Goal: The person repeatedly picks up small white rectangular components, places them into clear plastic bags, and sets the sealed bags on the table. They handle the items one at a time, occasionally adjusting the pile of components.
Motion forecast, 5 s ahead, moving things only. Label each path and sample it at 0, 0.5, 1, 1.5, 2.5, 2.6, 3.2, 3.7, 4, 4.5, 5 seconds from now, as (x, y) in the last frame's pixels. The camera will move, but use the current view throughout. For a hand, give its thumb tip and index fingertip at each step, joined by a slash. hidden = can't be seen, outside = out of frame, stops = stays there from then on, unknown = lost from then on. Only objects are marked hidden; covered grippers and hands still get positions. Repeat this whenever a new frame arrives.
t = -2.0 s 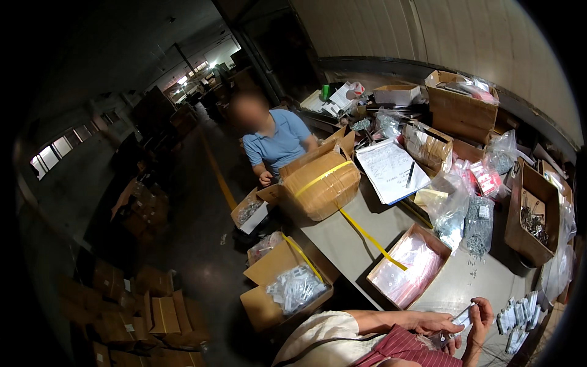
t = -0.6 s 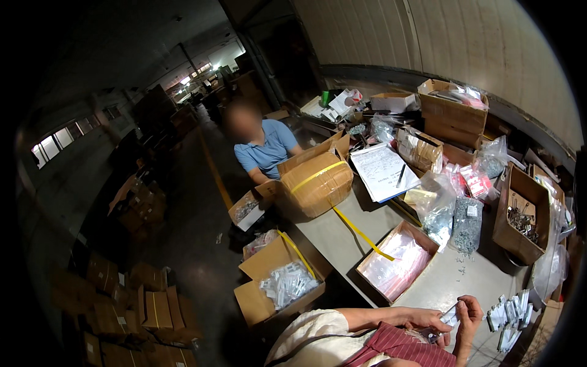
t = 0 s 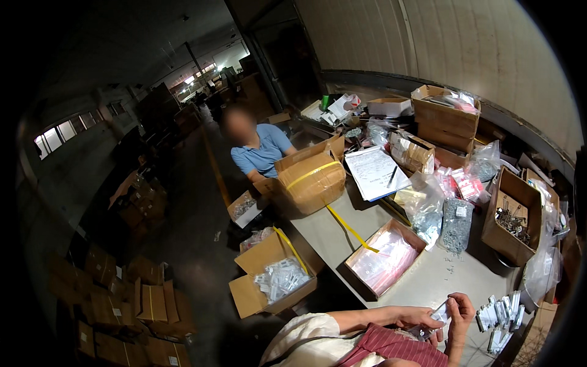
clear plastic bag with white rectangular components: (437, 317) (443, 321) (445, 318) (446, 320) (442, 326) (441, 326) (434, 306) (431, 301) (430, 310) (418, 314) (418, 307)
left hand: (444, 322)/(438, 337) (447, 327)/(441, 340) (445, 329)/(441, 337) (444, 333)/(438, 340) (443, 336)/(438, 343) (443, 336)/(439, 344) (436, 311)/(440, 308) (428, 308)/(431, 308) (424, 316)/(428, 313) (416, 315)/(427, 307) (418, 312)/(424, 305)
right hand: (450, 302)/(451, 299) (454, 307)/(455, 304) (455, 304)/(454, 300) (448, 309)/(450, 302) (454, 308)/(450, 315) (454, 308)/(450, 314) (459, 331)/(455, 309) (439, 301)/(442, 292) (444, 311)/(443, 306) (435, 331)/(439, 328) (433, 324)/(435, 322)

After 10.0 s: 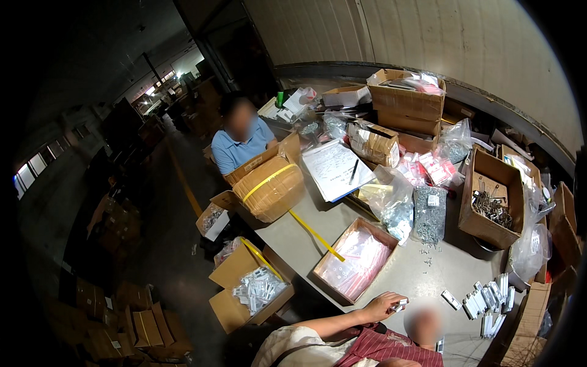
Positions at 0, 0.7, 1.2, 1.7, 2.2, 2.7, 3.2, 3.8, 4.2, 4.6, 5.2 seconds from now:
clear plastic bag with white rectangular components: (399, 306) (399, 305) (398, 308) (403, 308) (399, 305) (397, 307) hidden hidden hidden hidden (416, 304)
left hand: (400, 308)/(406, 300) (398, 306)/(406, 300) (397, 310)/(403, 301) (395, 310)/(403, 300) (400, 308)/(407, 299) (396, 310)/(402, 302) (396, 313)/(401, 301) (396, 315)/(404, 301) (397, 315)/(404, 302) (398, 312)/(402, 304) (414, 314)/(419, 316)
right hand: (420, 314)/(422, 316) (423, 321)/(419, 323) (404, 315)/(409, 297) (395, 314)/(403, 297) (419, 348)/(418, 337) (401, 303)/(400, 299) (389, 313)/(388, 308) (388, 316)/(390, 311) (389, 317)/(390, 312) (397, 317)/(395, 309) (419, 302)/(422, 289)

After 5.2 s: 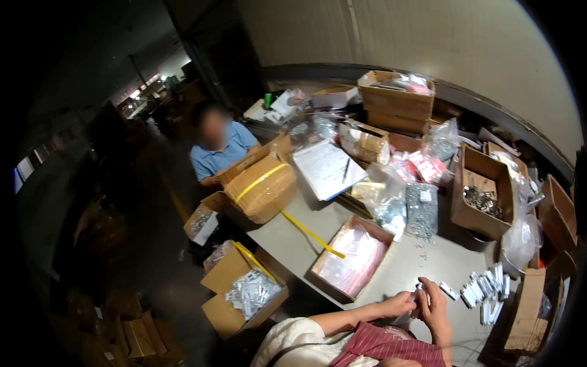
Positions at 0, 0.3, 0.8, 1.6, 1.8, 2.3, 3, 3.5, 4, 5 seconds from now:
clear plastic bag with white rectangular components: (416, 296) (422, 303) (416, 303) (410, 309) (413, 308) (412, 307) (443, 287) (431, 290) (426, 294) (389, 297)
left hand: (415, 307)/(419, 309) (422, 313)/(428, 318) (418, 311)/(421, 310) (403, 317)/(410, 312) (404, 315)/(411, 310) (410, 310)/(419, 304) (429, 299)/(436, 297) (423, 283)/(425, 291) (417, 290)/(420, 296) (401, 301)/(399, 298)
right hand: (421, 294)/(423, 282) (431, 301)/(435, 292) (424, 300)/(427, 292) (411, 311)/(417, 303) (413, 308)/(420, 301) (410, 314)/(414, 307) (463, 271)/(464, 269) (450, 284)/(452, 279) (444, 290)/(446, 287) (429, 270)/(426, 259)

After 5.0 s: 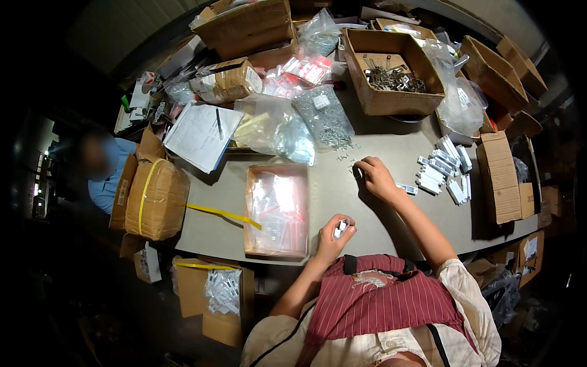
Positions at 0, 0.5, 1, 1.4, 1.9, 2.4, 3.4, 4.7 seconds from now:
clear plastic bag with white rectangular components: (340, 229) (343, 227) (348, 230) (351, 232) (349, 232) (352, 233) (356, 222) (358, 226)
pinch of small silver screws: (354, 166) (353, 176) (367, 187) (379, 197) (386, 208) (381, 210) (369, 218) hidden
left hand: (355, 228)/(352, 224) (357, 226)/(355, 223) (359, 228)/(357, 223) (361, 233)/(359, 224) (360, 229)/(357, 224) (363, 230)/(358, 218) (363, 222)/(356, 210) (363, 228)/(362, 208)
right hand: (367, 176)/(357, 166) (362, 185)/(355, 179) (375, 216)/(372, 210) (384, 200)/(381, 196) (389, 196)/(380, 206) (377, 208)/(376, 212) (374, 207)/(357, 203) (371, 226)/(367, 220)

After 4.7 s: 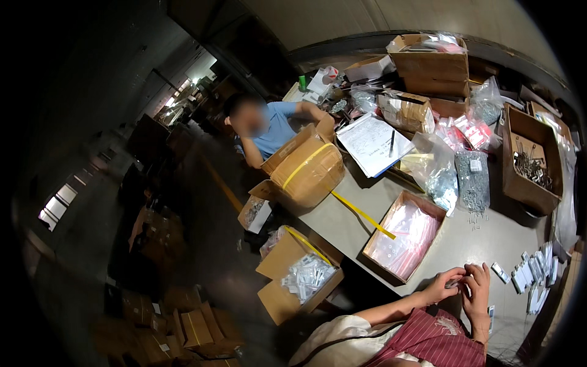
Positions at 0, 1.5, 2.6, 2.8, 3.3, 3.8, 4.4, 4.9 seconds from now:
clear plastic bag with white rectangular components: (454, 284) (456, 289) (458, 291) (460, 285) (464, 287) (465, 296) (456, 260) (453, 243)
left hand: (455, 289)/(465, 272) (457, 276)/(458, 274) (461, 276)/(460, 273) (461, 271)/(459, 269) (466, 273)/(464, 274) (469, 278)/(468, 297) (450, 262)/(455, 251) (431, 232)/(454, 232)
right hand: (463, 288)/(464, 281) (467, 282)/(470, 280) (463, 284)/(467, 285) (465, 278)/(466, 278) (468, 282)/(470, 283) (453, 310)/(458, 307) stops

